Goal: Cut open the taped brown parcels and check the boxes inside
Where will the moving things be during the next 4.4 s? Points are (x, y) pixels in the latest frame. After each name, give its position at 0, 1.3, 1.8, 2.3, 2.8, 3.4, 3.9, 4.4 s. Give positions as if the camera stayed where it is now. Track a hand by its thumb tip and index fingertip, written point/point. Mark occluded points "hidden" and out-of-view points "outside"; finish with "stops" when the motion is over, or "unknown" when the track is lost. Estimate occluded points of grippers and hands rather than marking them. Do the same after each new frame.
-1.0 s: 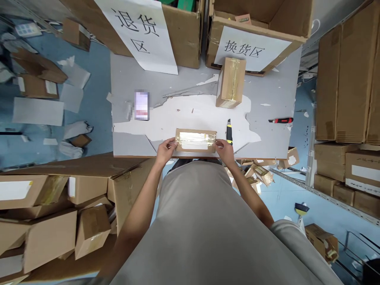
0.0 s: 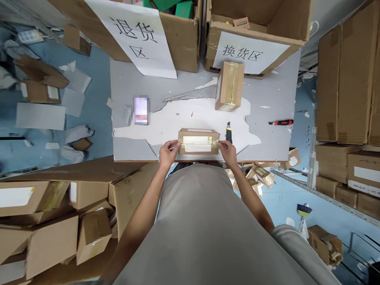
yellow and black utility knife: (229, 133) (229, 133) (226, 134) (217, 139) (189, 146) (187, 144) (213, 144) (224, 143)
left hand: (180, 143)/(178, 143) (240, 115)/(234, 103) (185, 145)/(175, 132) (183, 145)/(184, 138) (183, 146)/(186, 137) (183, 145)/(186, 136) (182, 144)/(184, 136) (189, 141)/(185, 137)
right hand: (218, 143)/(218, 144) (238, 118)/(243, 116) (224, 141)/(227, 136) (217, 142)/(218, 143) (195, 149)/(192, 141) (194, 147)/(188, 140) (222, 145)/(215, 141) (234, 147)/(221, 141)

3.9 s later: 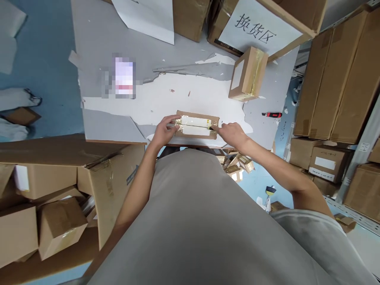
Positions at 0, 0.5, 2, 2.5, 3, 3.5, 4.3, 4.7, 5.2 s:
taped brown parcel with white label: (197, 126) (198, 127) (195, 127) (207, 127) (207, 123) (207, 124) (209, 126) (209, 127) (211, 131)
yellow and black utility knife: (214, 128) (224, 129) (227, 128) (231, 120) (206, 140) (197, 133) (197, 134) (200, 138) (198, 139)
left hand: (179, 126)/(180, 118) (187, 123)/(181, 119) (174, 121)/(169, 117) (189, 121)/(190, 115) (193, 116)/(193, 114) (195, 117)/(194, 115) (195, 119)/(194, 118) (194, 120)/(194, 120) (198, 125)/(198, 125)
right hand: (223, 131)/(214, 127) (233, 133)/(220, 127) (218, 127)/(218, 133) (223, 121)/(224, 125) (208, 145)/(207, 133) (201, 141)/(201, 128) (203, 148)/(198, 129) (201, 150)/(198, 132) (204, 153)/(199, 140)

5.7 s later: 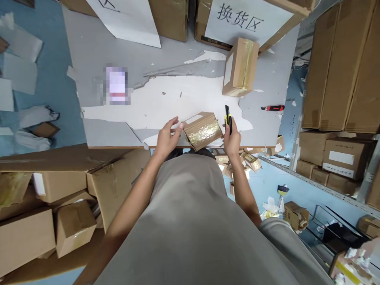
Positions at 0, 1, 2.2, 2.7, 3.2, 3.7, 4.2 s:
taped brown parcel with white label: (202, 131) (196, 125) (198, 127) (197, 127) (197, 126) stops
yellow and black utility knife: (228, 120) (216, 132) (217, 129) (217, 130) (214, 127) (217, 130) (219, 129)
left hand: (183, 124)/(180, 118) (197, 126)/(193, 118) (199, 129)/(195, 121) (207, 143)/(214, 127) (207, 142)/(216, 129) unknown
right hand: (227, 125)/(230, 114) (217, 138)/(216, 125) (219, 143)/(216, 127) (218, 144)/(215, 125) (215, 143)/(213, 124) (217, 143)/(217, 124) (219, 144)/(222, 125)

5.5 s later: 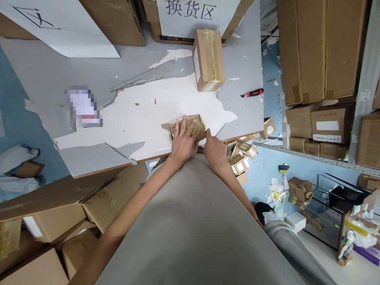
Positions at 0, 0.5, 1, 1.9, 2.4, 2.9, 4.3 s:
taped brown parcel with white label: (185, 129) (181, 130) (166, 135) (177, 131) (177, 133) (179, 133) (170, 135)
yellow and black utility knife: (205, 131) (202, 132) (198, 122) (184, 131) (171, 138) (170, 139) (203, 128)
left hand: (199, 143)/(203, 127) (193, 143)/(196, 127) (172, 150)/(167, 129) (164, 141)/(160, 135) (166, 141)/(162, 133) (166, 142)/(162, 134) (153, 140)/(145, 136)
right hand: (210, 143)/(208, 125) (209, 146)/(205, 132) (198, 126)/(195, 126) (189, 134)/(183, 125) (181, 139)/(167, 135) (180, 138)/(172, 135) (197, 132)/(203, 136)

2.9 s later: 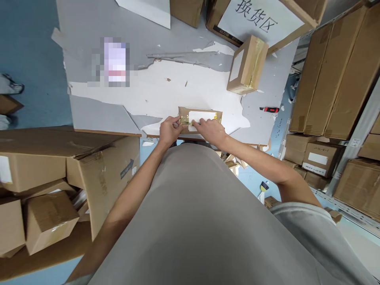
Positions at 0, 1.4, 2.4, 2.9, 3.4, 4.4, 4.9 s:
taped brown parcel with white label: (199, 121) (192, 121) (202, 117) (201, 115) (201, 113) (203, 117) (204, 118)
yellow and black utility knife: (194, 123) (223, 125) (223, 116) (194, 124) (190, 120) (190, 127) (194, 136)
left hand: (185, 126)/(183, 117) (176, 119)/(167, 113) (188, 104)/(185, 105) (190, 107)/(187, 106) (189, 106)/(187, 106) (187, 110)/(191, 110) (188, 110)/(191, 110)
right hand: (204, 126)/(195, 121) (217, 127)/(220, 132) (217, 117)/(218, 120) (196, 131)/(194, 118) (193, 132)/(194, 117) (195, 138)/(195, 125) (199, 147)/(197, 139)

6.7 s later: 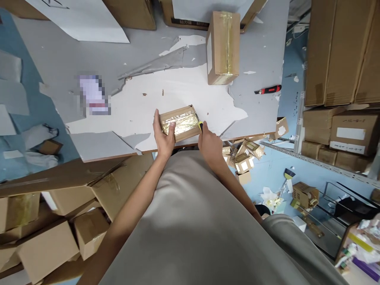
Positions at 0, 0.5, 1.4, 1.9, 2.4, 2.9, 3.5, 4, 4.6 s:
taped brown parcel with white label: (180, 125) (181, 125) (186, 128) (184, 128) (171, 128) (181, 122) stops
yellow and black utility knife: (201, 126) (192, 123) (201, 140) (229, 121) (223, 122) stops
left hand: (174, 122)/(159, 108) (175, 122)/(168, 111) (177, 123)/(174, 114) (176, 124)/(168, 112) (155, 125)/(141, 122) (162, 120)/(163, 122) (160, 133)/(164, 139) (171, 143)/(168, 119) (173, 141)/(171, 107)
right hand: (203, 135)/(205, 122) (204, 132)/(203, 122) (208, 147)/(209, 141) (226, 125)/(229, 119) (205, 118)/(202, 118) (203, 120)/(203, 115) (199, 119)/(197, 111) (190, 117)/(194, 96) (210, 111)/(210, 109)

